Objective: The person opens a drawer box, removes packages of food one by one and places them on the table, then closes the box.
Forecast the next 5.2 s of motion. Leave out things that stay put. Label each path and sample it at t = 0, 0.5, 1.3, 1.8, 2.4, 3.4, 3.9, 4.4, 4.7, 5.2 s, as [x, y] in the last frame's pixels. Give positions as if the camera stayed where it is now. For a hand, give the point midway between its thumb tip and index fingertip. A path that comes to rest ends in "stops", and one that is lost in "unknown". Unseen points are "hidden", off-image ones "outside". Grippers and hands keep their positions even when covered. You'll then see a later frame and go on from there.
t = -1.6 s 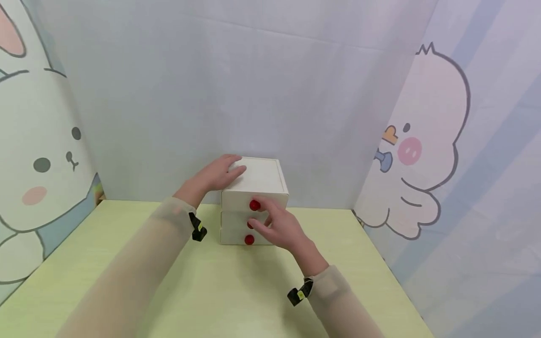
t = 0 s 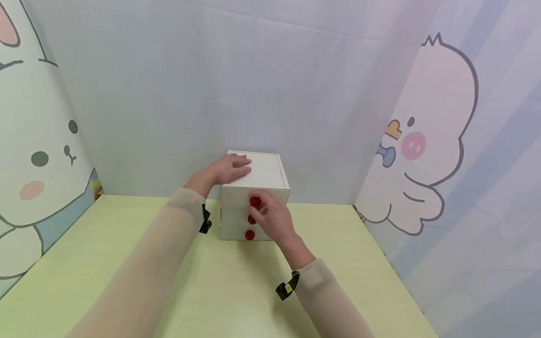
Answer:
white top drawer with red knob: [254, 198] [256, 200] [256, 203] [256, 207] [257, 210] [257, 215] [257, 218] [257, 221] stops
right hand: [250, 204] [251, 206] [251, 213] [251, 216] [252, 222] [252, 232] [253, 237] [252, 243] [253, 245] [253, 250]

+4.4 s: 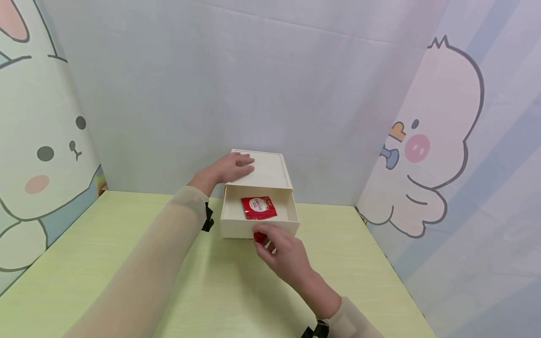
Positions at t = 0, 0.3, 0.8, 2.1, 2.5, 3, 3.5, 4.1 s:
right hand: [254, 241] [254, 243] [255, 249] [260, 242] [258, 209] [256, 205] [253, 209] [259, 218]

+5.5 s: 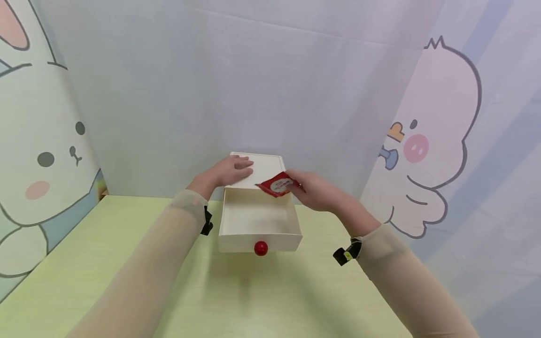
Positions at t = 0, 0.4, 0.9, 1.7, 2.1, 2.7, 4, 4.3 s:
small red food packet: [277, 185] [301, 169] [307, 197] [303, 220] [302, 215] stops
right hand: [284, 186] [308, 172] [312, 198] [305, 236] [299, 232] [299, 229] [305, 200] [300, 208]

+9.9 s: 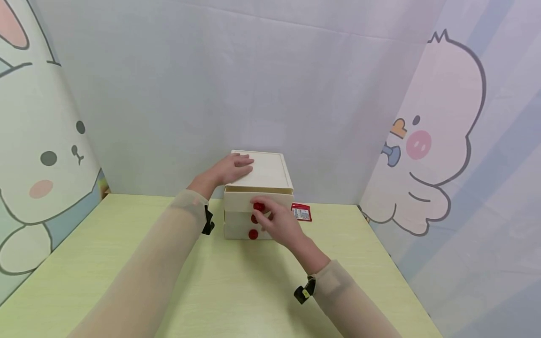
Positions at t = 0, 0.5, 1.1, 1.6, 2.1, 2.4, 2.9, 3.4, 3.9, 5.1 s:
right hand: [251, 211] [251, 208] [251, 205] [251, 204] [251, 204] [251, 205] [250, 220] [252, 224] [251, 223] [250, 229]

